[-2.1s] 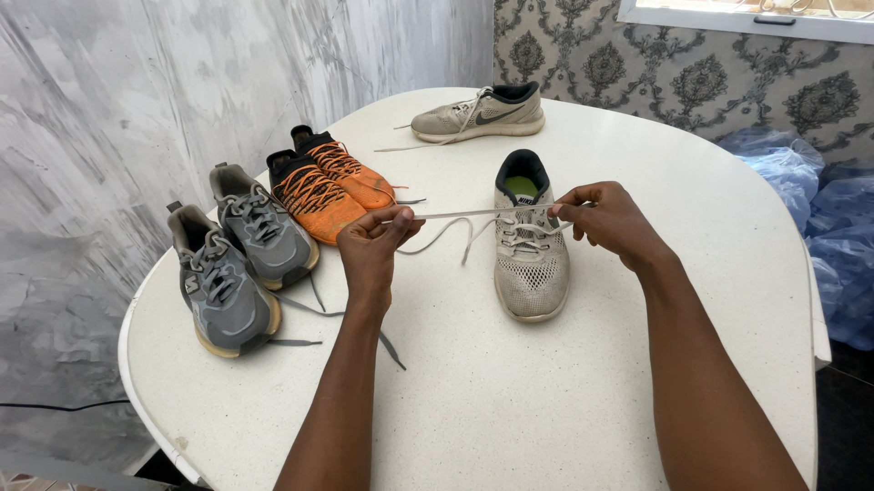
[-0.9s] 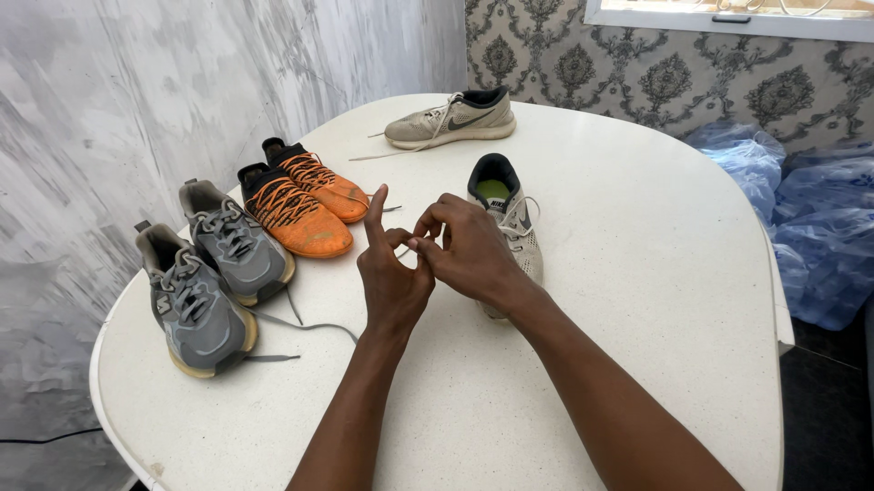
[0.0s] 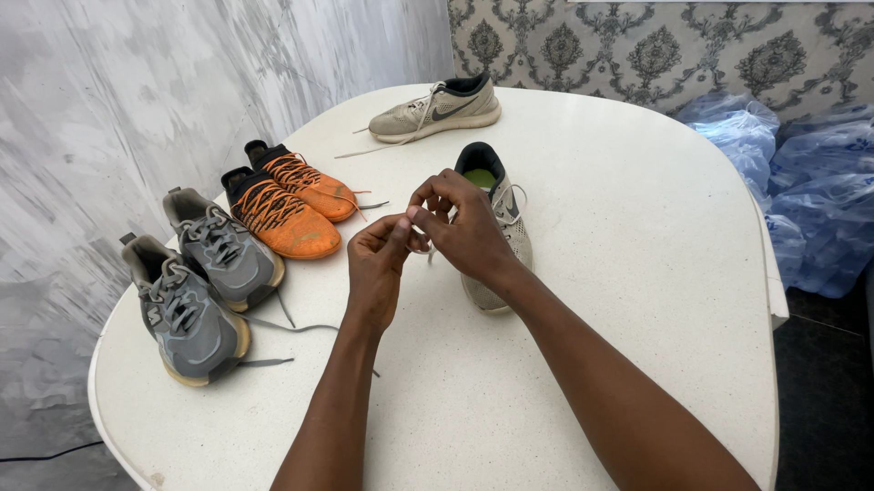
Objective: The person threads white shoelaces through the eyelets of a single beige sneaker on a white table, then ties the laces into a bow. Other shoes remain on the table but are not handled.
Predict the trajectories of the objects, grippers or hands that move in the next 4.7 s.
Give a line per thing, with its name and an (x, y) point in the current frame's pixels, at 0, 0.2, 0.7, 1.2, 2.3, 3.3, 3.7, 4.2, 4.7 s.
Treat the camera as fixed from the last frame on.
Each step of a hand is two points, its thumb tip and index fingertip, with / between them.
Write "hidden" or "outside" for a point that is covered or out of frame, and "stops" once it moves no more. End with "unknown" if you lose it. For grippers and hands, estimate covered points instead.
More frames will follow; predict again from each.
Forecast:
beige mesh sneaker with green insole: (505, 232) (505, 232) (505, 232) (485, 232) stops
white shoelace: (429, 245) (438, 234) (464, 227) (481, 229) (485, 231) stops
left hand: (406, 222)/(421, 223) (363, 211)/(375, 213) (325, 208)/(333, 211) (479, 221)/(471, 221) (481, 221)/(479, 218) (491, 216)/(490, 212) stops
right hand: (408, 212)/(416, 212) (450, 189)/(450, 177) (507, 210)/(498, 195) (505, 204)/(496, 197) (510, 203)/(493, 208) (503, 203)/(485, 196) (505, 213)/(506, 209) (502, 211)/(502, 214) (499, 215)/(503, 216)

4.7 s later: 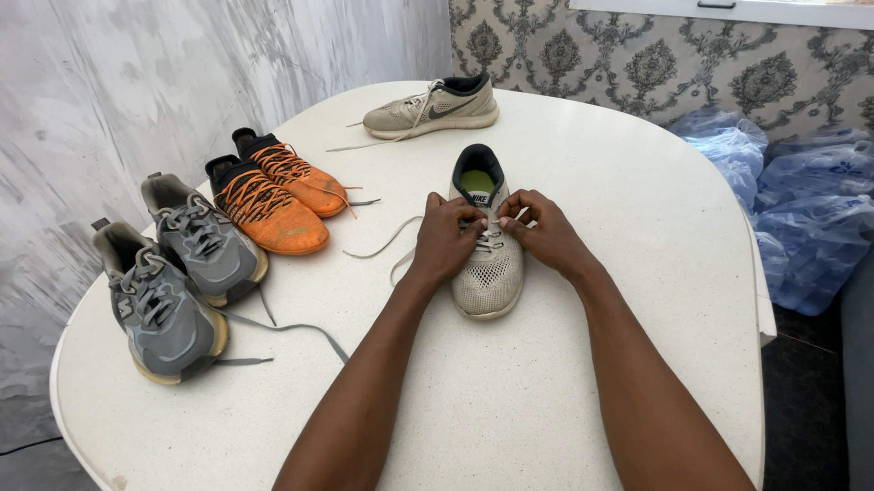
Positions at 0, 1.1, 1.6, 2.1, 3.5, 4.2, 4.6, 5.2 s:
beige mesh sneaker with green insole: (485, 239) (489, 239) (489, 238) (489, 237) (517, 239) (515, 248) stops
white shoelace: (485, 235) (493, 228) (495, 222) (500, 218) (516, 220) (521, 232) stops
left hand: (486, 224)/(482, 219) (493, 222)/(482, 225) (491, 215)/(481, 224) (485, 207)/(478, 218) (497, 202)/(490, 212) (518, 227)/(501, 235) (523, 226)/(507, 231) (517, 219)/(508, 239)
right hand: (497, 222)/(501, 223) (516, 211)/(515, 214) (566, 169)/(555, 174) (616, 137)/(612, 144) (562, 142)/(554, 166) (534, 158)/(547, 173) (536, 214)/(553, 189) (557, 186)/(546, 171)

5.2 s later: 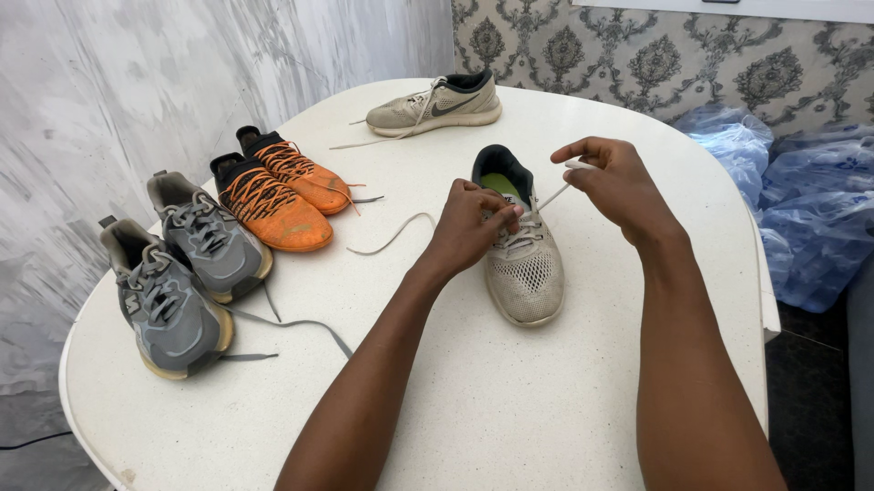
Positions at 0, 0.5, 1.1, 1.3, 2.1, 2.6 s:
left hand: (524, 212)/(514, 232) (520, 201)/(512, 229) (515, 199)/(495, 232) (508, 218)/(501, 216) (510, 212)/(514, 201) (510, 217)/(517, 199)
right hand: (564, 179)/(554, 164) (544, 197)/(551, 205) (561, 185)/(552, 202) (561, 183)/(555, 200) (566, 155)/(562, 170) (591, 127)/(581, 139)

